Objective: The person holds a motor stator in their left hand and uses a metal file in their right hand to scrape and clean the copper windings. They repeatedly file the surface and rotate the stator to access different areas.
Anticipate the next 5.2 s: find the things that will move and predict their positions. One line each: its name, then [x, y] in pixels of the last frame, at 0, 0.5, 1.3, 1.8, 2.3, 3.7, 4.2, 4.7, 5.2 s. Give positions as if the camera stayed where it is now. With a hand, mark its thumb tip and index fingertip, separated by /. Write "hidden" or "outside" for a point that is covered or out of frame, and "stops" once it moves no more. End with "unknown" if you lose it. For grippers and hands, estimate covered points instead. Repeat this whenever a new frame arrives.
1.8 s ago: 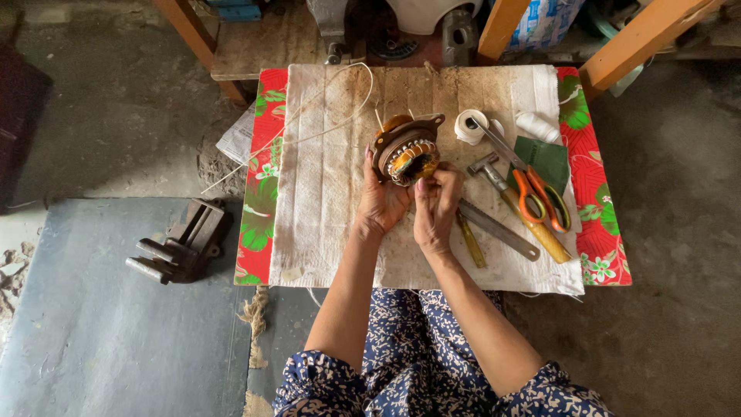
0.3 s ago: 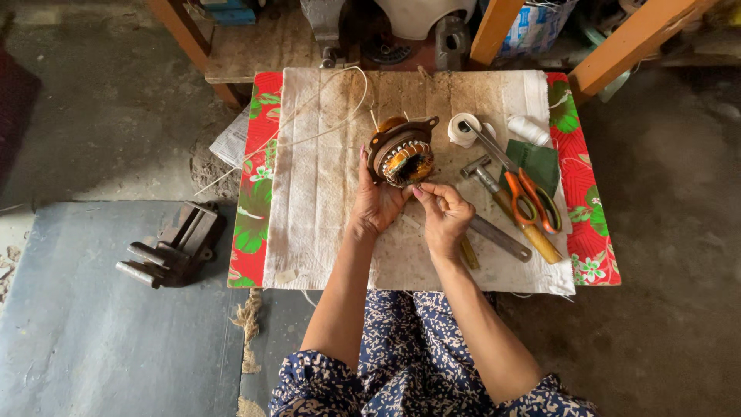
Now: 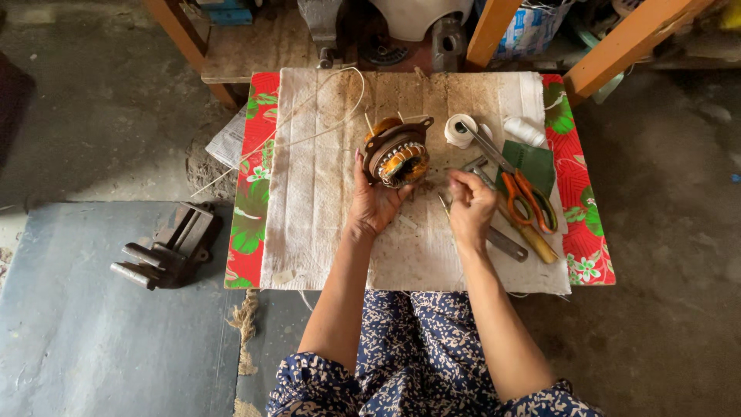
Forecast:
motor stator with copper windings: [395, 152] [383, 149] [348, 150] [339, 154] [334, 153] [337, 149] [341, 148] stops
flat metal file: [489, 233] [489, 233] [489, 233] [489, 233] [480, 226] [452, 151] [455, 194] [433, 202] [458, 181]
left hand: [356, 153]/[392, 143] [343, 158]/[378, 145] [308, 161]/[342, 143] [295, 172]/[334, 145] [289, 165]/[330, 142] [293, 159]/[333, 141] stops
right hand: [454, 183]/[451, 173] [457, 203]/[447, 181] [460, 199]/[459, 194] [472, 193]/[470, 189] [464, 223]/[472, 208] [457, 143]/[449, 149] [449, 183]/[447, 170] [451, 204]/[433, 183] [436, 178]/[452, 157]

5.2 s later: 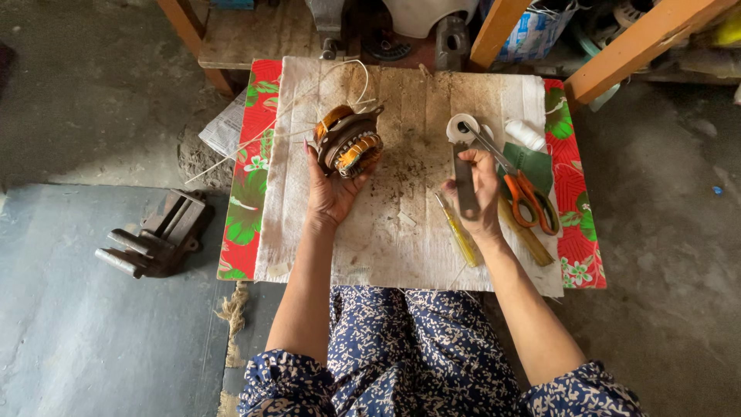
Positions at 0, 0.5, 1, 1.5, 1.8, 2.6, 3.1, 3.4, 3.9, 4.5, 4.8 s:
flat metal file: [465, 182] [451, 140] [439, 139] [441, 146] [442, 145] [432, 151] [431, 129] [426, 128] [419, 137] [425, 161] [441, 154]
right hand: [442, 178]/[459, 157] [440, 150]/[443, 151] [436, 148]/[440, 149] [430, 156]/[434, 155] [431, 160]/[435, 158] [427, 162]/[427, 161] [421, 142]/[428, 142] [419, 140]/[431, 144] [418, 150]/[435, 155] [420, 173]/[443, 180] [429, 167]/[444, 176]

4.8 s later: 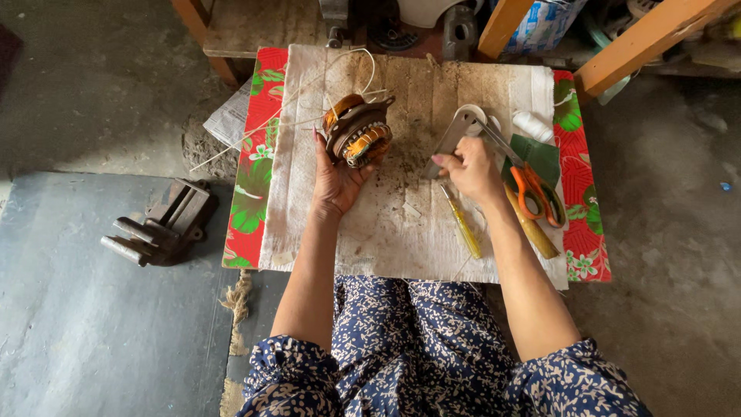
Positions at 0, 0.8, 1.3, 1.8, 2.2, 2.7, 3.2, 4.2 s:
flat metal file: [449, 144] [424, 147] [429, 127] [419, 148] [420, 156] [416, 138] [412, 155] [404, 136]
right hand: [436, 157]/[451, 166] [421, 157]/[447, 167] [421, 142]/[431, 149] [410, 159]/[437, 168] [417, 167]/[437, 177] [406, 147]/[424, 142] [404, 165]/[421, 175] [397, 148]/[404, 150]

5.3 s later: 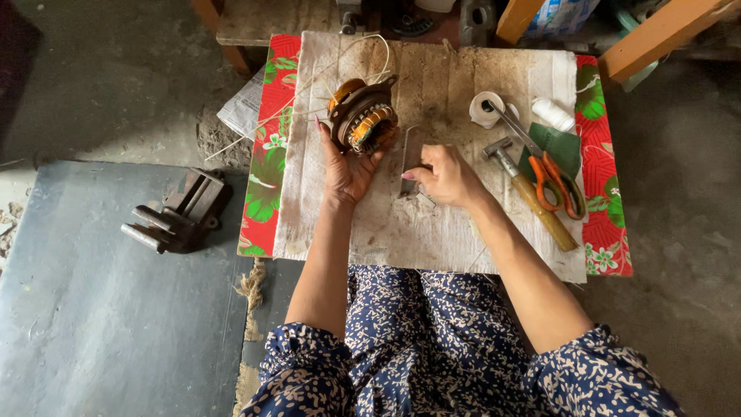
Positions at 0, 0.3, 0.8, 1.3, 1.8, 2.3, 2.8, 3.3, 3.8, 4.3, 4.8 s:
flat metal file: [413, 161] [420, 166] [422, 166] [423, 165] [419, 179] [525, 142] [507, 114] [466, 109] [437, 129] [439, 127] [438, 135]
right hand: [406, 172]/[407, 174] [415, 179]/[419, 177] [413, 177]/[414, 177] [413, 175]/[414, 174] [413, 189]/[417, 186] [502, 144]/[502, 139] [483, 119]/[493, 105] [449, 105]/[449, 94] [438, 129]/[430, 118] [438, 131]/[434, 108] [441, 153]/[431, 117]

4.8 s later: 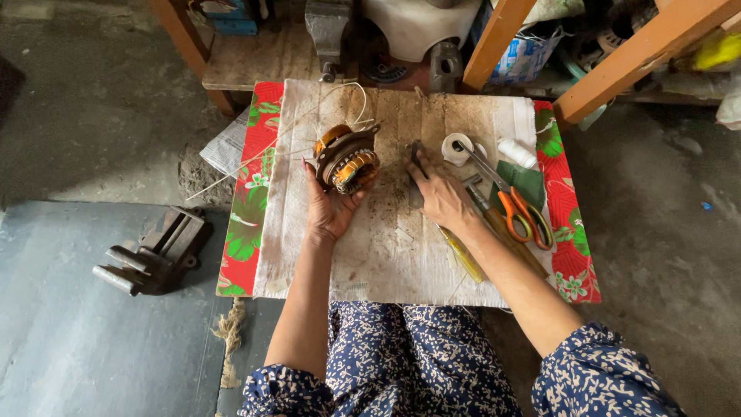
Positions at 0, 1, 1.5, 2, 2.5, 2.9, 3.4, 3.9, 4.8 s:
flat metal file: [416, 174] [449, 169] [460, 154] [453, 158] [447, 160] [442, 153] [438, 148] [437, 150] [416, 173]
right hand: [419, 190]/[409, 158] [423, 176]/[425, 166] [457, 150]/[447, 154] [438, 170]/[442, 160] [432, 174]/[439, 168] [432, 168]/[435, 158] [426, 165]/[429, 157] [423, 162]/[431, 160] [400, 186]/[407, 177]

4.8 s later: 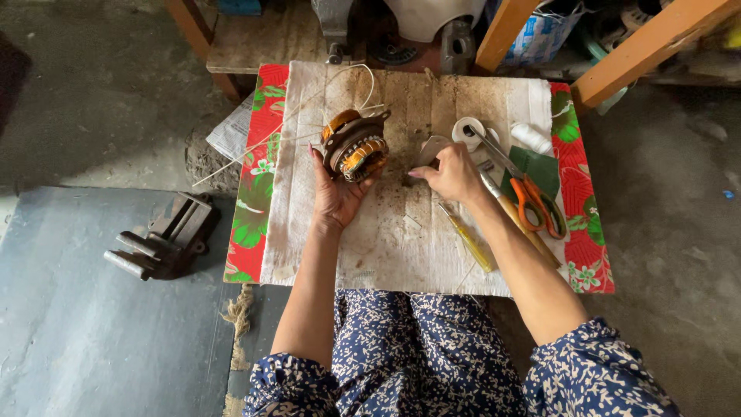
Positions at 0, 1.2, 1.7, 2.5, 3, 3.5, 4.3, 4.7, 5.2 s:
flat metal file: [426, 159] [418, 158] [413, 175] [417, 163] [419, 156] [434, 142] [406, 151] [422, 143] [394, 166]
right hand: [410, 172]/[416, 163] [407, 174]/[430, 175] [398, 186]/[405, 187] [398, 172]/[407, 176] [398, 168]/[406, 171] [411, 153]/[419, 150] [391, 166]/[410, 172] [404, 161]/[419, 171] [383, 181]/[400, 182]

